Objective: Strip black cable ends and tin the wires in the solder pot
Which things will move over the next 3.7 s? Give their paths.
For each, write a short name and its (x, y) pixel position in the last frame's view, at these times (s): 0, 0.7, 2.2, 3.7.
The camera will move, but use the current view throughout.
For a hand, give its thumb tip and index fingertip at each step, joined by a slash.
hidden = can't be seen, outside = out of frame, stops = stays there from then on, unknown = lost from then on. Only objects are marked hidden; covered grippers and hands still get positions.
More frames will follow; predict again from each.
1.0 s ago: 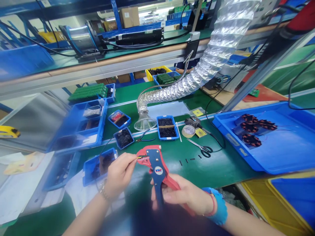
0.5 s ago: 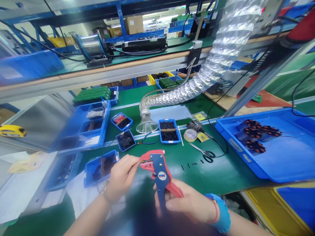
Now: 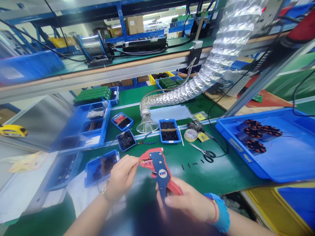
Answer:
red and blue wire stripper: (162, 172) (164, 167) (163, 169) (172, 170)
left hand: (136, 164)/(142, 163) (138, 157)/(140, 158) (136, 161)/(140, 163) (95, 145)/(96, 144)
right hand: (167, 202)/(159, 191) (169, 196)/(159, 187) (170, 195)/(163, 192) (176, 178)/(173, 172)

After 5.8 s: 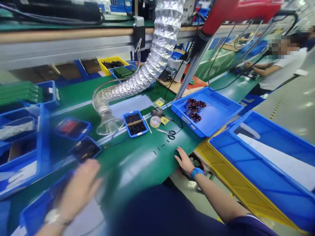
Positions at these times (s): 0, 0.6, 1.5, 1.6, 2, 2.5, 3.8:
black-handled scissors: (167, 133) (167, 133) (167, 133) (167, 133) (167, 133) (173, 136) (183, 133)
right hand: (175, 156)/(174, 150) (156, 144)/(152, 142) (150, 153)/(146, 157) (163, 147)/(159, 149) (176, 146)/(172, 146) (177, 138)/(174, 134) (164, 118)/(161, 121)

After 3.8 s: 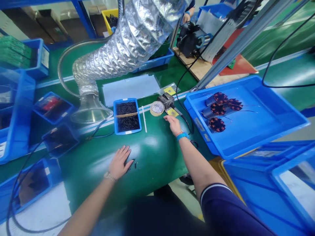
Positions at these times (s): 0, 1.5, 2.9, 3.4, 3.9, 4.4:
black insulation scraps: (135, 165) (135, 165) (131, 208) (128, 212) (105, 227) outside
left hand: (131, 162)/(131, 150) (129, 159)/(129, 149) (138, 197)/(143, 198) (135, 202)/(140, 201) (119, 205)/(125, 207) (100, 219)/(105, 217)
right hand: (167, 117)/(162, 119) (163, 127)/(158, 127) (142, 198)/(136, 199) (123, 174)/(119, 174) (96, 235)/outside (59, 189)/(69, 191)

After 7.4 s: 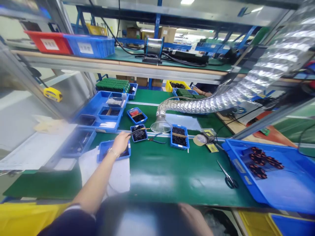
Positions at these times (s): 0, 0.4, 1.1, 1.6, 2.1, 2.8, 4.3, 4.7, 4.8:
black cable with stripped ends: (109, 172) (173, 178) (224, 203) (225, 204) (230, 206) (234, 211) outside outside outside
black cable with stripped ends: hidden (185, 182) (247, 210) (247, 210) (253, 212) (259, 218) outside outside outside
left hand: (129, 136)/(132, 134) (176, 185)/(177, 190) (254, 219)/(260, 231) (261, 225)/(260, 226) (264, 226)/(256, 220) (268, 232)/(262, 230) unknown
right hand: (182, 206)/(178, 204) (190, 168)/(182, 167) (276, 209)/(271, 220) (280, 205)/(266, 212) (283, 203)/(268, 208) (284, 209)/(284, 222) outside/(269, 233) outside outside

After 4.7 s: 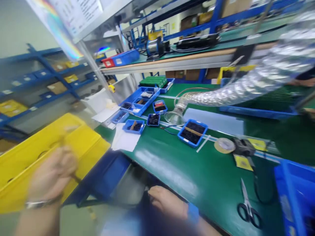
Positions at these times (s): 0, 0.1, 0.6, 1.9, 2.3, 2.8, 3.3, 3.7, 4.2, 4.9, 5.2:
black cable with stripped ends: (91, 190) (114, 202) (64, 202) outside outside outside (32, 121) (53, 105) (67, 90) (91, 78) (101, 72)
black cable with stripped ends: (91, 191) (114, 203) (66, 203) outside outside outside (32, 120) (53, 105) (73, 88) (95, 75) (101, 71)
right hand: (152, 202)/(148, 199) (144, 198)/(138, 196) (63, 213)/(65, 215) outside outside (20, 135)/(22, 136) (44, 109)/(46, 109) (62, 99)/(64, 99) (74, 86)/(75, 86) (94, 76)/(94, 76) (104, 68)/(104, 69)

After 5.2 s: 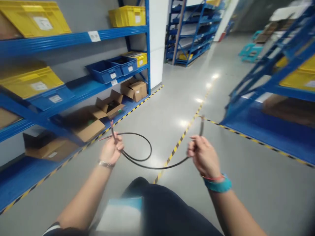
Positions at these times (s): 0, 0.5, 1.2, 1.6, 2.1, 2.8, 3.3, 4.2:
black cable with stripped ends: (150, 146) (144, 83) (172, 65) (179, 61) (194, 45) (191, 38) (191, 34) (171, 35)
black cable with stripped ends: (157, 168) (185, 85) (196, 56) (189, 51) (199, 44) (197, 36) (193, 33) (171, 34)
left hand: (119, 132)/(120, 135) (141, 79)/(141, 80) (170, 58)/(169, 61) (177, 55)/(177, 57) (195, 42)/(195, 43) (191, 36)/(191, 37) (189, 33)/(189, 34) (168, 33)/(169, 34)
right hand: (193, 137)/(189, 139) (203, 68)/(202, 69) (203, 48)/(202, 49) (201, 39)/(199, 39) (203, 41)/(202, 42) (194, 38)/(193, 38) (191, 36)/(190, 35) (170, 36)/(169, 35)

